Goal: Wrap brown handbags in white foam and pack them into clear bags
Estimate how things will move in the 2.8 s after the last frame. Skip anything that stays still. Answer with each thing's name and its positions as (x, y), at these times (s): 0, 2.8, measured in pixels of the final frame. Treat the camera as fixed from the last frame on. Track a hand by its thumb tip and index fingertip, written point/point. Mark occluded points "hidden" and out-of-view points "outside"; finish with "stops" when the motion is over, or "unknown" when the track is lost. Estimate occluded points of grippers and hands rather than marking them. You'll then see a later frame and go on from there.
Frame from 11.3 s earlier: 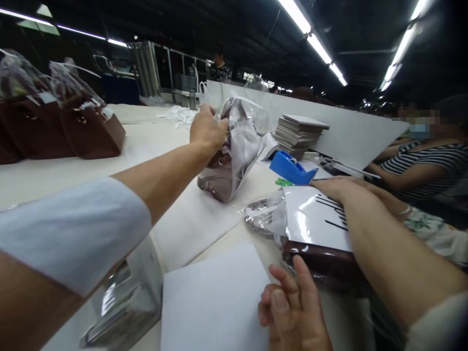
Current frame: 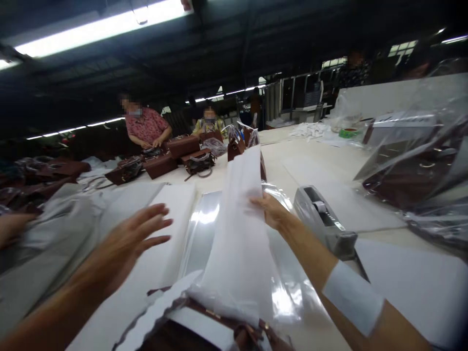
right hand: (247, 200)/(245, 193) outside

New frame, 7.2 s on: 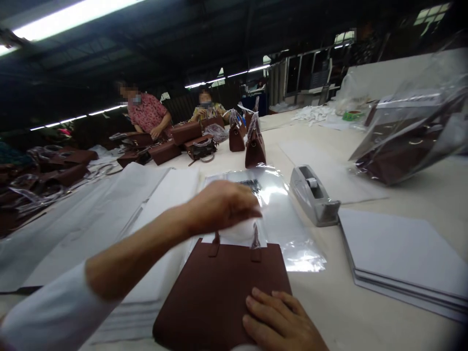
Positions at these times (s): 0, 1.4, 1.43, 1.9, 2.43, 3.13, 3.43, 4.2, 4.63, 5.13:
white foam sheet: (238, 216) hidden hidden hidden (215, 294) (205, 299) (208, 299) (230, 208) (231, 211) (220, 295)
piece of clear tape: hidden (333, 200) (342, 195) (334, 192) (322, 225) (295, 300) outside hidden hidden hidden

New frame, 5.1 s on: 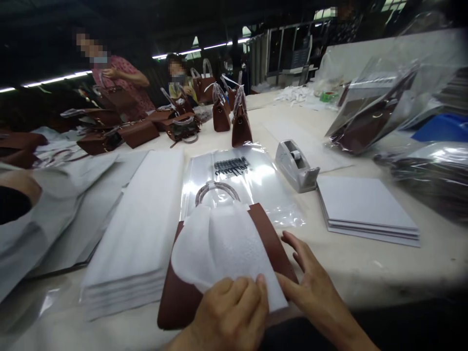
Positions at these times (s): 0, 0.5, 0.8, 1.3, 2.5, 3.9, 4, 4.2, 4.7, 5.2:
brown handbag: (223, 265) (223, 265) (223, 265) (223, 265) (243, 262) (241, 266) (241, 266) (241, 266) (241, 266) (226, 259)
white foam sheet: (223, 249) (215, 254) (211, 254) (217, 252) (218, 260) (221, 259) (222, 261) (220, 265) (212, 268) (222, 259)
left hand: (261, 300)/(268, 280) (246, 315)/(261, 298) (246, 319)/(258, 303) (255, 317)/(264, 300) (187, 307)/(187, 298) (164, 287)/(180, 290) (155, 303)/(167, 301) (166, 321)/(170, 318) (174, 307)/(175, 304) (185, 292)/(180, 266)
right hand: (275, 269)/(285, 234) (286, 284)/(282, 270) (257, 292)/(265, 309) (272, 299)/(290, 295) (201, 289)/(178, 269) (195, 334)/(183, 327) (195, 336)/(183, 328) (196, 335)/(176, 331) (193, 345)/(176, 345) (248, 289)/(236, 277)

